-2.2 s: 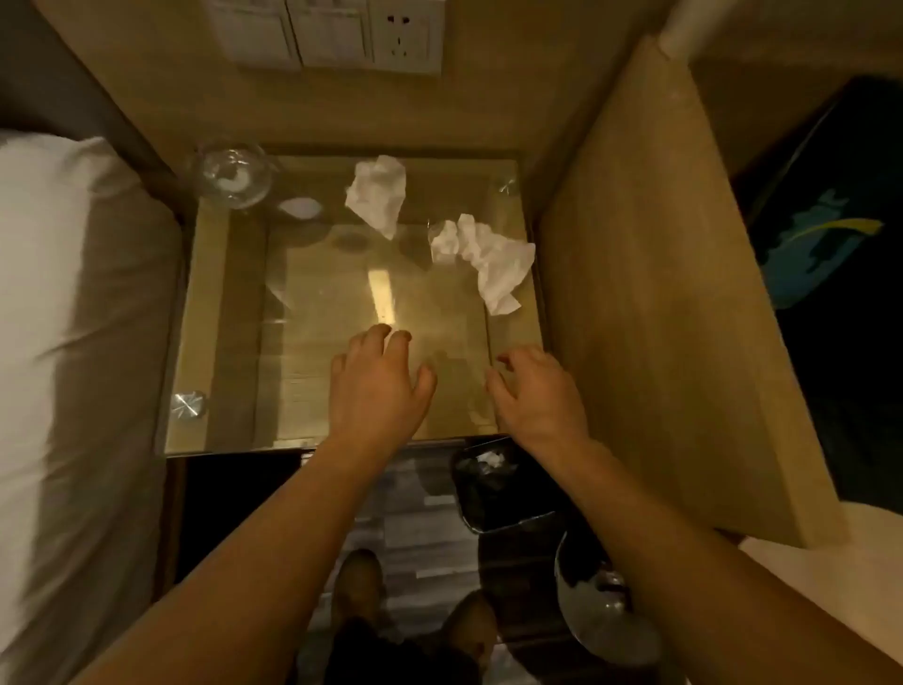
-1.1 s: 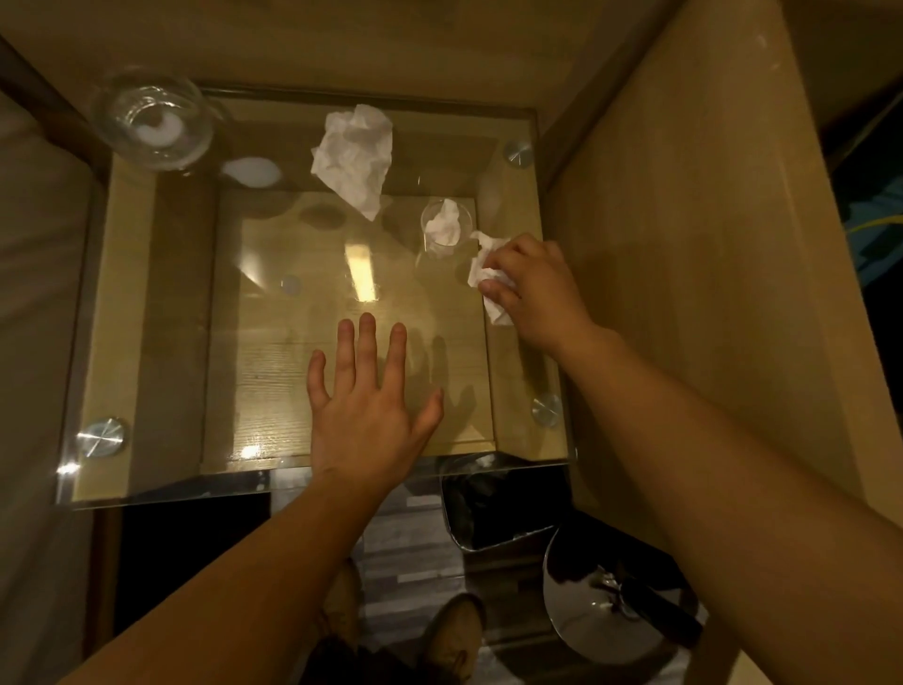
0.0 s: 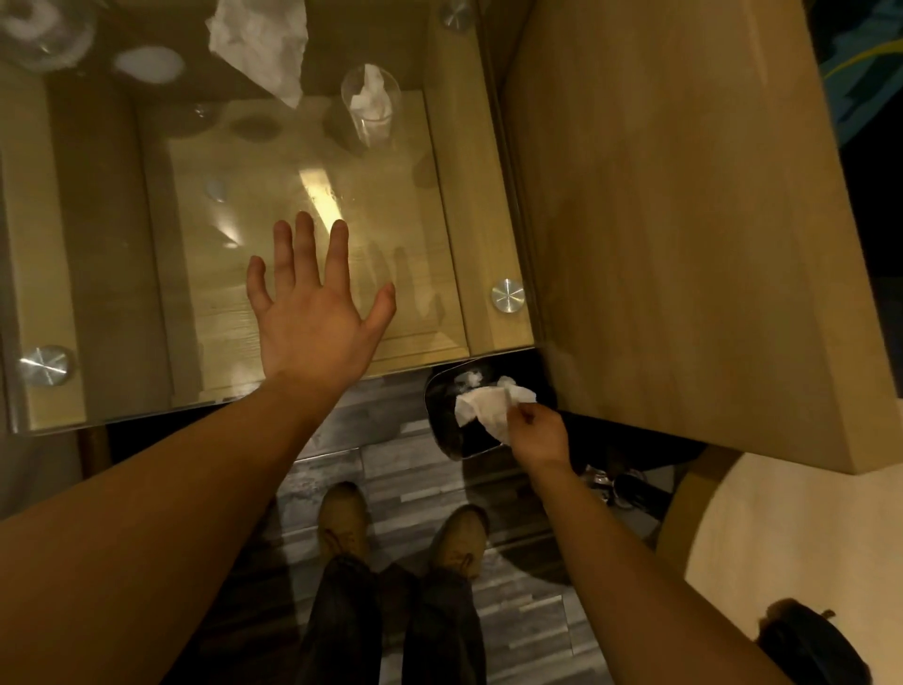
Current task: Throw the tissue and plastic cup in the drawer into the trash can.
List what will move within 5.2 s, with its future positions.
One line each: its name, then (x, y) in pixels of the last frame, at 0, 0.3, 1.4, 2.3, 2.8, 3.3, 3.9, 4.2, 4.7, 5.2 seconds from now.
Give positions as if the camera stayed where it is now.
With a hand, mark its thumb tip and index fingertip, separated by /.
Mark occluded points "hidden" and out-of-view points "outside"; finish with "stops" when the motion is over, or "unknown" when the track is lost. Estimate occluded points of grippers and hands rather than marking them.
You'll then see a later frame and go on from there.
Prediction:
crumpled white tissue: (492, 407) (465, 389) stops
clear plastic cup with tissue inside: (371, 103) (371, 103) (397, 109) (511, 401) hidden hidden hidden hidden hidden hidden
crumpled white tissue: (262, 40) (262, 40) (262, 40) (262, 40) (262, 40) (262, 40) (262, 40) (281, 30) (305, 98) (455, 433)
left hand: (383, 280)/(328, 222) (382, 280)/(329, 221) (382, 282)/(328, 227) (383, 280)/(329, 223) (381, 280)/(326, 223) (382, 283)/(329, 227) (290, 51)/outside (291, 83)/(286, 39) (279, 103)/(278, 98) (450, 428)/(458, 433)
right hand: (514, 409)/(503, 426) (523, 371)/(513, 384) (374, 128)/(397, 93) (507, 417)/(534, 389) (492, 257)/(515, 209) (406, 247)/(439, 185) stops

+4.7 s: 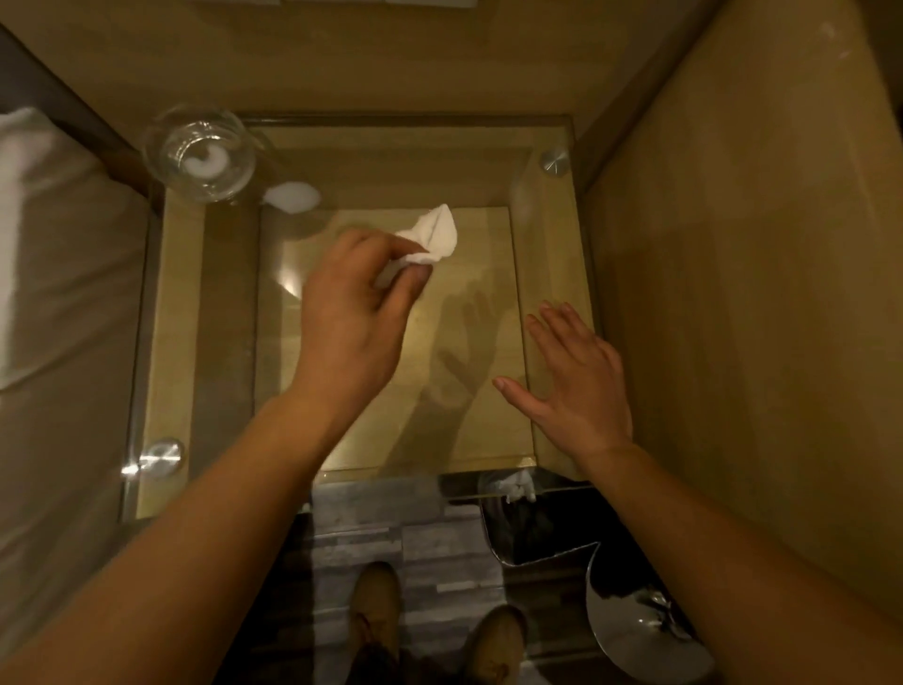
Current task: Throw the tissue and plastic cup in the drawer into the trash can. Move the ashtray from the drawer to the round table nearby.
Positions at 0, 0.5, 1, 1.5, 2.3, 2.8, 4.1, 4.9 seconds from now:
crumpled white tissue: (425, 239) (516, 546) (530, 491) stops
round glass ashtray: (202, 154) (202, 154) (202, 154) (202, 154) (219, 160) (232, 169) outside outside
left hand: (419, 266)/(416, 258) (527, 562)/(537, 572) (470, 544)/(472, 545) (277, 515)/(280, 498) (146, 140)/(133, 166) (166, 153)/(165, 175) outside outside
right hand: (501, 372)/(532, 313) (502, 373)/(533, 315) (500, 372)/(532, 314) (472, 350)/(496, 307) (232, 126)/(250, 124) (254, 151)/(252, 158) outside outside

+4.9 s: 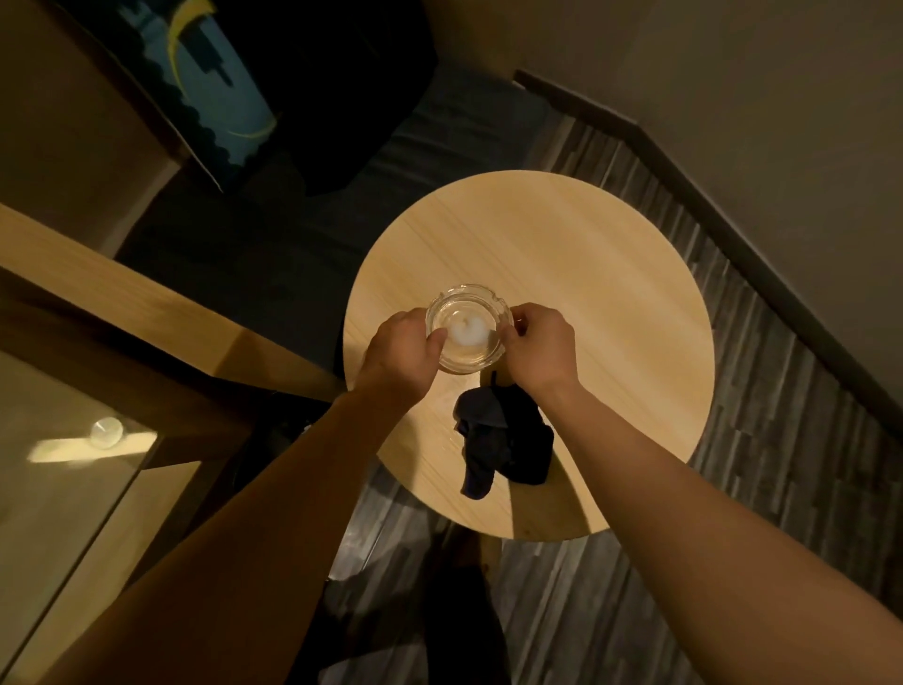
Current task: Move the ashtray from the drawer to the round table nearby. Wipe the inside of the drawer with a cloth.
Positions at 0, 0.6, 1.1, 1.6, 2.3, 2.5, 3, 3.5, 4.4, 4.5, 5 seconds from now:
dark cloth: (502, 435) (502, 435) (469, 442) outside outside outside outside outside outside outside outside
left hand: (441, 324)/(428, 325) (478, 407)/(453, 394) (457, 430)/(451, 426) outside outside outside outside outside outside outside outside
right hand: (507, 322)/(502, 326) (539, 396)/(544, 412) (483, 427)/(491, 443) (22, 576)/(65, 574) outside outside outside outside outside outside outside

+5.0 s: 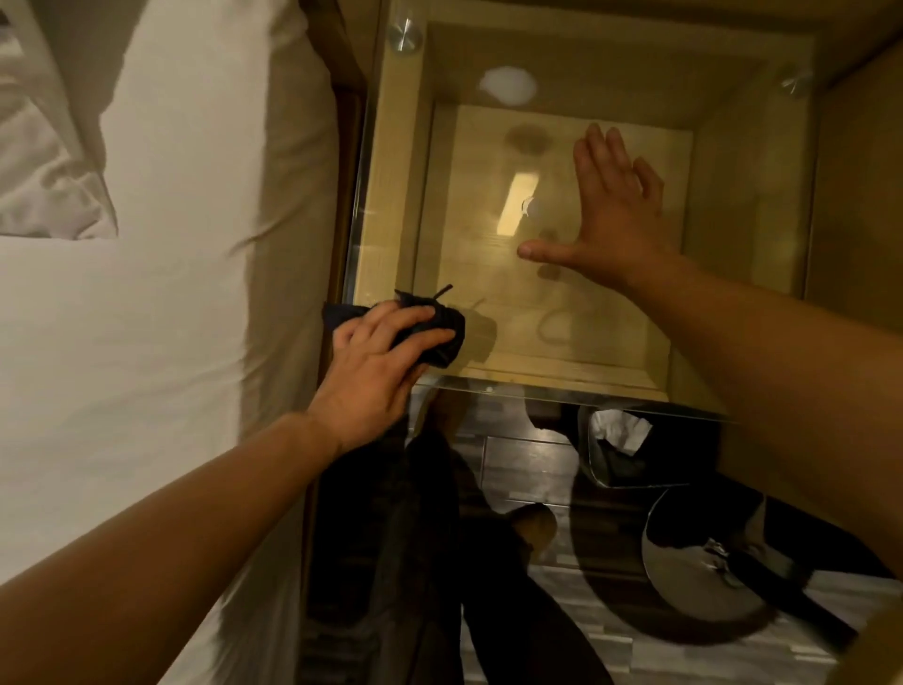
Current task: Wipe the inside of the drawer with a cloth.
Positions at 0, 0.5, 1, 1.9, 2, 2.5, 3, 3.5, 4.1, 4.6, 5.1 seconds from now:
dark cloth: (412, 329) (493, 372) (566, 130) (518, 2) (516, 6) (513, 147) (494, 313) (526, 404) (616, 19) (602, 38) (598, 194)
left hand: (419, 369)/(443, 330) (474, 364)/(478, 329) (511, 75)/(525, 57) (435, 173)/(416, 116) (436, 174)/(416, 112) (435, 168)/(417, 109) (441, 165)/(418, 107) (502, 222)/(481, 159) (528, 218)/(511, 158) stops
right hand: (516, 244)/(585, 141) (544, 243)/(553, 209) (562, 102)/(564, 73) (484, 44)/(462, 20) (484, 48)/(463, 23) (489, 194)/(462, 163) (466, 368)/(441, 333) (522, 411)/(491, 380) (601, 33)/outside (581, 60)/(566, 28) (576, 235)/(558, 190)

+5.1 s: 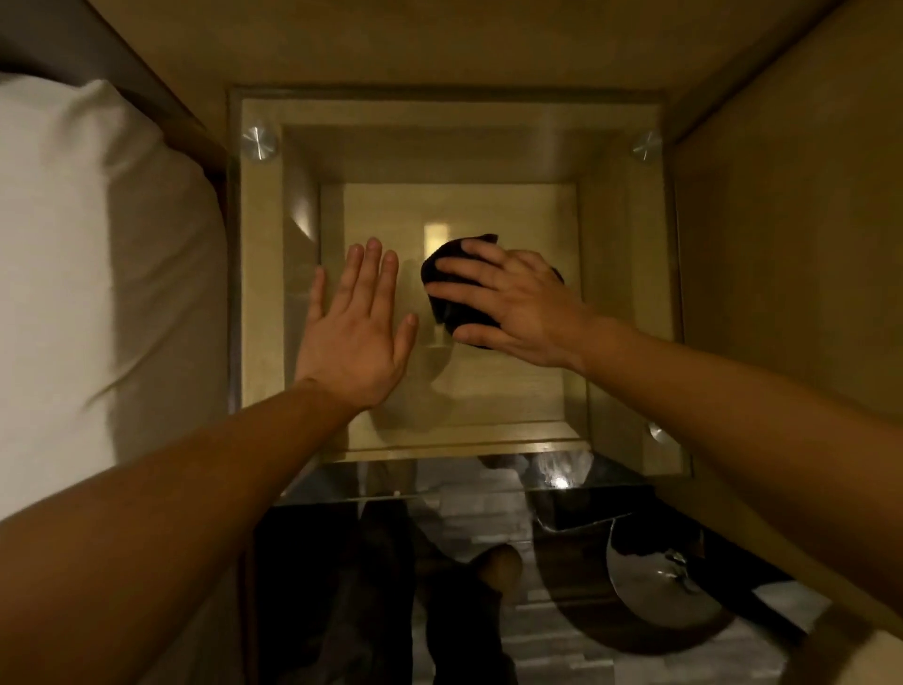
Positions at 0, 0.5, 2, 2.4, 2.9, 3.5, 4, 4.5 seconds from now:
dark cloth: (474, 282) (487, 432) (556, 166) (577, 296) (586, 426) (604, 502) (702, 153) (635, 150)
left hand: (411, 311)/(385, 253) (415, 310)/(386, 252) (502, 322)/(483, 263) (505, 320)/(483, 261) (507, 319)/(487, 259) (520, 314)/(490, 254) (565, 312)/(548, 250) (564, 313)/(547, 252)
right hand: (457, 327)/(436, 281) (471, 477)/(448, 438) (527, 183)/(516, 150) (550, 327)/(535, 283) (565, 464)/(545, 417) (601, 508)/(574, 477) (680, 158)/(684, 121) (622, 155)/(615, 127)

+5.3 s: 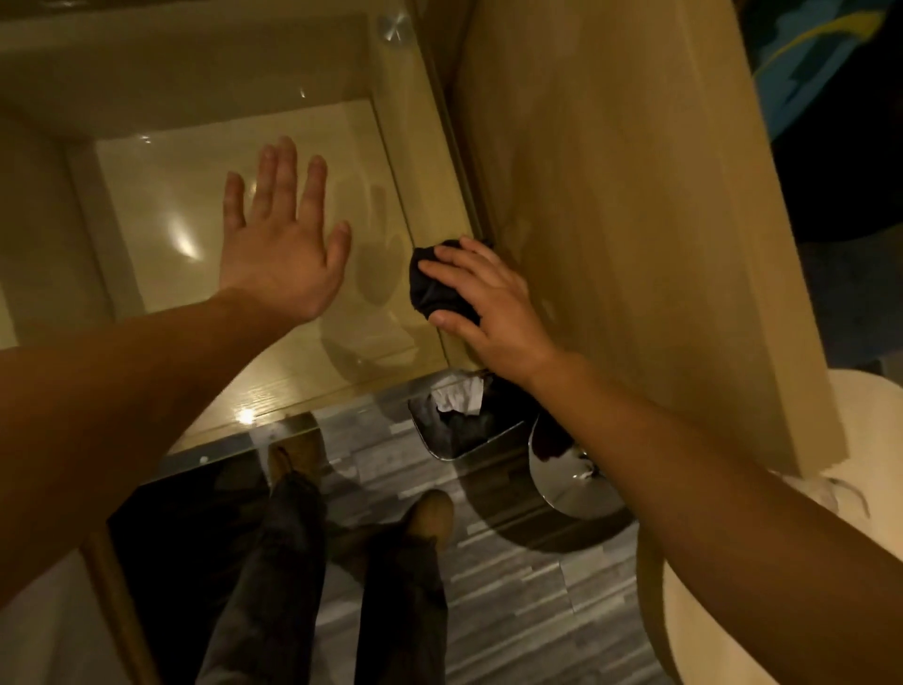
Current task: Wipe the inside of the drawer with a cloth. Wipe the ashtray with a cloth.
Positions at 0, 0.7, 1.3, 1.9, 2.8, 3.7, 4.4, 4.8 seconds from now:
round glass ashtray: (832, 496) (832, 496) (832, 496) (832, 496) (857, 615) outside outside outside
dark cloth: (446, 282) (580, 444) outside (770, 626) (826, 684) outside outside outside
left hand: (343, 219)/(309, 157) (549, 412)/(540, 383) outside/(881, 684) (761, 596)/(746, 530) (851, 608)/(825, 567) outside outside outside
right hand: (434, 312)/(431, 263) (564, 460)/(588, 398) outside (809, 672)/(818, 635) (902, 660)/(881, 654) outside outside outside

